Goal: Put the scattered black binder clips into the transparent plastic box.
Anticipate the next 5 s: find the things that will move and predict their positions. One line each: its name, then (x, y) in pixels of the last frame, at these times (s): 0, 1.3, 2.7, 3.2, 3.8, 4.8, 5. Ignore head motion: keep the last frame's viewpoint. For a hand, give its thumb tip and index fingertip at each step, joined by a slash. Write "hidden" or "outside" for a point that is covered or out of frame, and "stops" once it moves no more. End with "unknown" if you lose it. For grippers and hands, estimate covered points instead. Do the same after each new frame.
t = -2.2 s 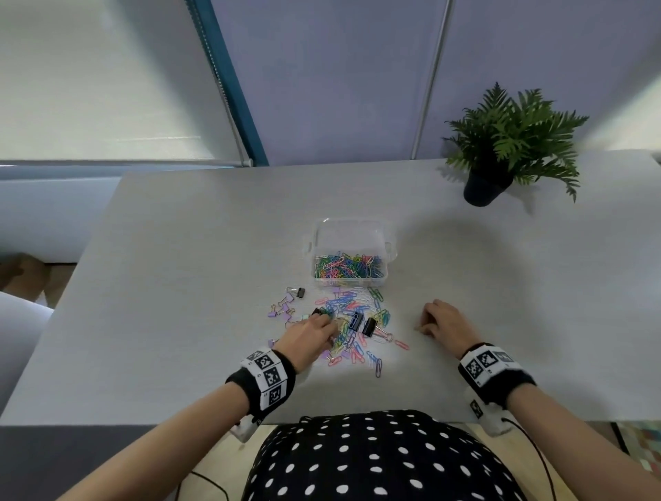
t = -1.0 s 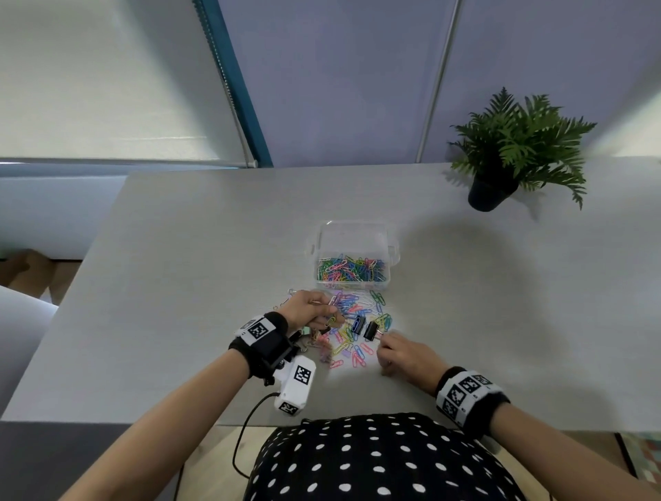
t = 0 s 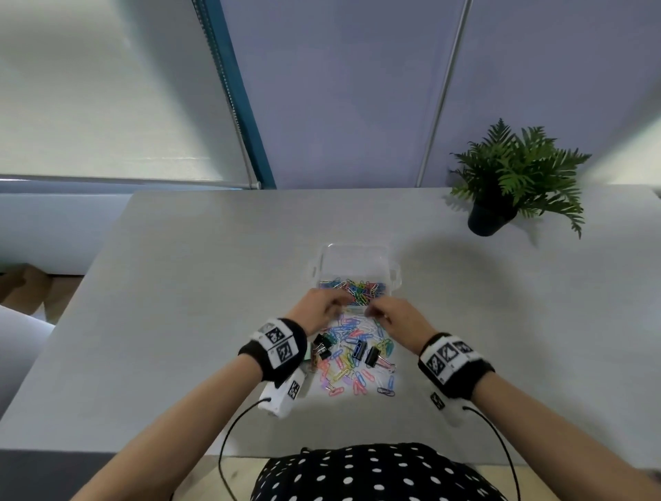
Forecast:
pink paper clip: hidden hidden (377, 331) (375, 284) hidden hidden hidden
left hand: (337, 304)/(351, 297) (366, 381)/(374, 344) (352, 341)/(362, 346) (372, 347)/(386, 343) (365, 352)/(375, 342) (339, 283)/(343, 282) (331, 283)/(342, 283)
right hand: (374, 315)/(368, 313) (392, 351)/(388, 331) (386, 332)/(388, 328) (376, 276)/(373, 274) (385, 354)/(386, 341) (388, 360)/(384, 356) (383, 321)/(382, 315)

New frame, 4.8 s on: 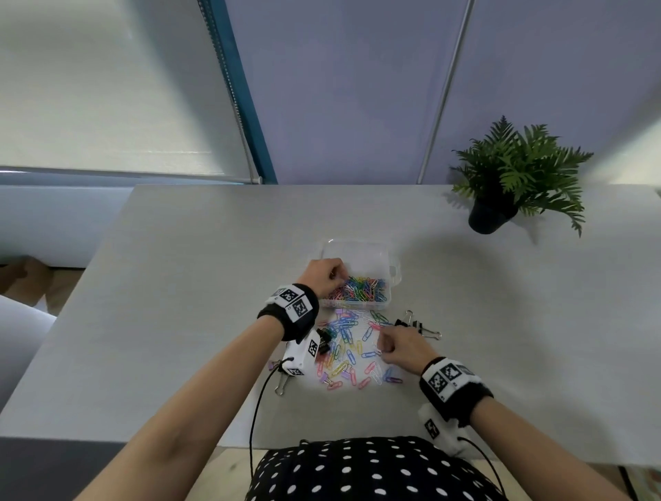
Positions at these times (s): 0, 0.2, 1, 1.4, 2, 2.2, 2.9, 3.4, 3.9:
bunch of colored paper clips: hidden hidden hidden hidden (379, 325) (375, 294) hidden hidden hidden
left hand: (339, 279)/(343, 277) (331, 279)/(342, 279) (351, 323)/(361, 305) (348, 331)/(350, 328) (344, 288)/(344, 286) (334, 277)/(342, 277) (348, 345)/(352, 314) (344, 344)/(348, 336) (344, 339)/(345, 338)
right hand: (386, 356)/(383, 351) (382, 317)/(381, 311) (372, 340)/(370, 311) (370, 343)/(368, 339) (382, 321)/(378, 315) (377, 286)/(369, 284) (378, 330)/(360, 316) (365, 359)/(361, 338) (371, 349)/(363, 341)

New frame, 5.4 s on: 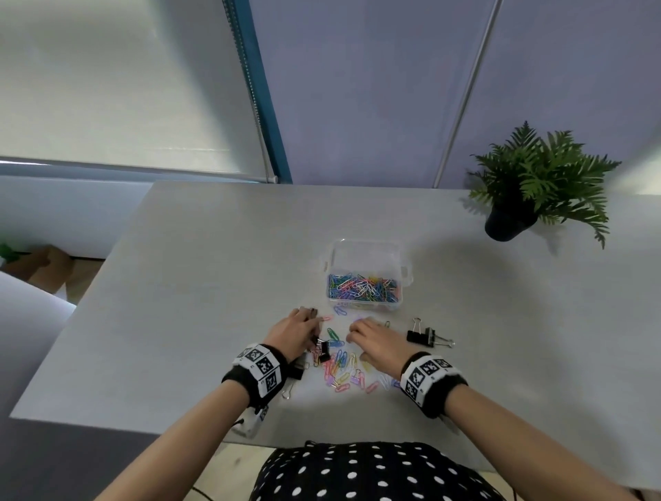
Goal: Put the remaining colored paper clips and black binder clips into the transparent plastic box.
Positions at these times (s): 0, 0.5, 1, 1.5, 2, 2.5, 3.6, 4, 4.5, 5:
bunch of colored paper clips: hidden hidden hidden hidden hidden hidden hidden (349, 340) (347, 308) (349, 279)
left hand: (314, 339)/(318, 327) (339, 336)/(347, 326) (345, 335)/(349, 334) (353, 286)/(355, 288) (341, 281)/(353, 275) (336, 319)/(338, 306) (343, 346)/(346, 335) (348, 342)/(345, 334) (339, 313)/(339, 314) (346, 280)/(348, 266)
right hand: (361, 356)/(350, 338) (372, 364)/(373, 339) (373, 350)/(370, 344) (390, 289)/(388, 288) (397, 288)/(384, 282) (358, 332)/(336, 314) (362, 383)/(360, 345) (369, 353)/(373, 351) (379, 360)/(376, 362) (373, 355)/(379, 355)

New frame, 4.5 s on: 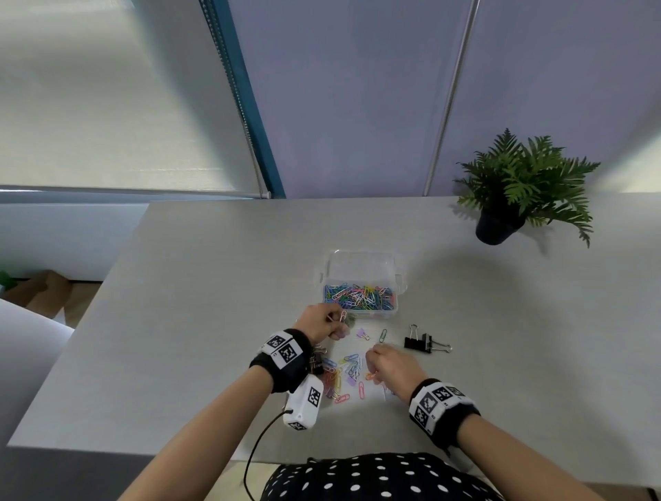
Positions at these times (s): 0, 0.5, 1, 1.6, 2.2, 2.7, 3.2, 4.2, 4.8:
bunch of colored paper clips: (343, 318) (343, 289) hidden hidden hidden hidden hidden hidden hidden
left hand: (336, 323)/(335, 324) (341, 290)/(343, 277) (345, 334)/(357, 333) (381, 391)/(385, 370) (371, 369)/(372, 359) (349, 303)/(349, 306) (330, 291)/(342, 288) (340, 360)/(343, 355) (343, 331)/(344, 329)
right hand: (377, 368)/(374, 370) (371, 364)/(377, 364) (380, 289)/(379, 287) (401, 397)/(397, 374) (401, 386)/(402, 383) (380, 389)/(382, 380) (378, 312)/(378, 310) (375, 366)/(377, 361) (377, 359)/(372, 352)

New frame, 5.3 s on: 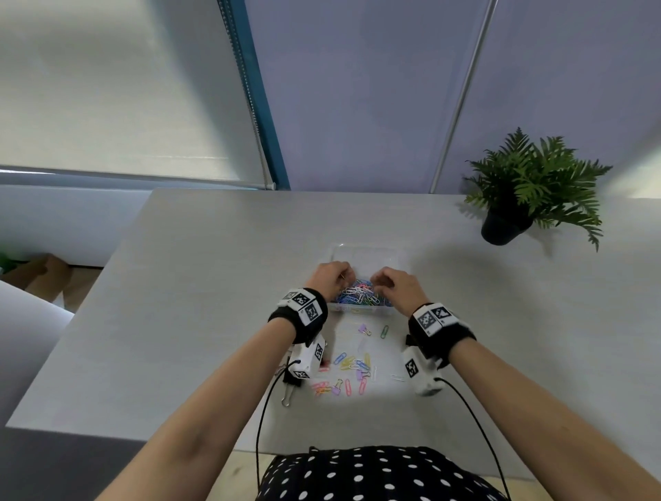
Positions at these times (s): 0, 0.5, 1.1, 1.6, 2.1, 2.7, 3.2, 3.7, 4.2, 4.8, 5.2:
left hand: (337, 280)/(350, 281) (351, 336)/(355, 332) (348, 363)/(350, 350) (350, 356)/(346, 352) (347, 278)/(352, 280) (352, 350)/(363, 329) (357, 342)/(358, 341) (336, 332)/(340, 333) (343, 354)/(344, 342) (353, 364)/(350, 348) (351, 305)/(349, 305)
right hand: (376, 290)/(373, 284) (390, 351)/(383, 332) (403, 376)/(395, 369) (384, 364)/(369, 350) (379, 279)/(378, 280) (365, 357)/(374, 343) (383, 358)/(377, 352) (387, 371)/(379, 369) (360, 350)/(357, 346) (368, 358)/(364, 350) (384, 311)/(384, 306)

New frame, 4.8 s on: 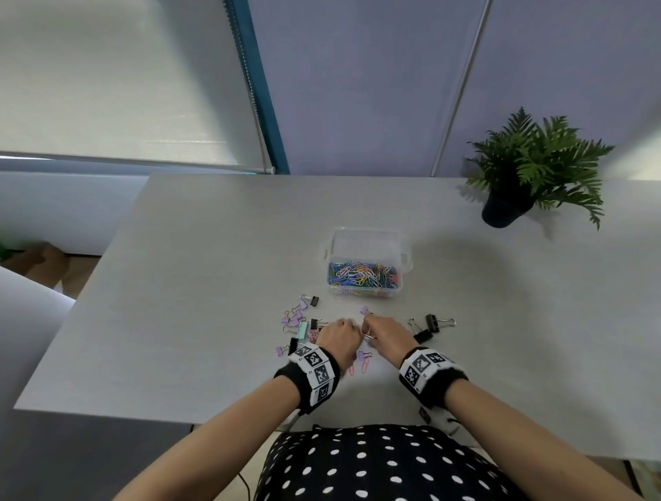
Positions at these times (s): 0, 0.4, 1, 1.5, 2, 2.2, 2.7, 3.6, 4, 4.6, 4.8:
bunch of pink and yellow paper clips: (325, 368) (325, 368) (325, 368) (327, 365) (332, 353) (334, 349) (338, 337) hidden hidden hidden hidden
left hand: (355, 345)/(352, 329) (353, 287)/(351, 287) (323, 311)/(338, 316) (324, 368)/(322, 351) (328, 367)/(330, 344) (333, 368)/(337, 343) (337, 343)/(334, 341) (305, 290)/(319, 287) (296, 333)/(303, 331) (320, 339)/(317, 327) (318, 336)/(317, 328)
right hand: (370, 338)/(366, 331) (386, 292)/(386, 287) (369, 322)/(358, 323) (368, 347)/(363, 338) (369, 373)/(364, 366) (380, 377)/(373, 366) (379, 355)/(373, 358) (356, 297)/(348, 298) (330, 338)/(322, 327) (356, 341)/(347, 327) (335, 340)/(337, 319)

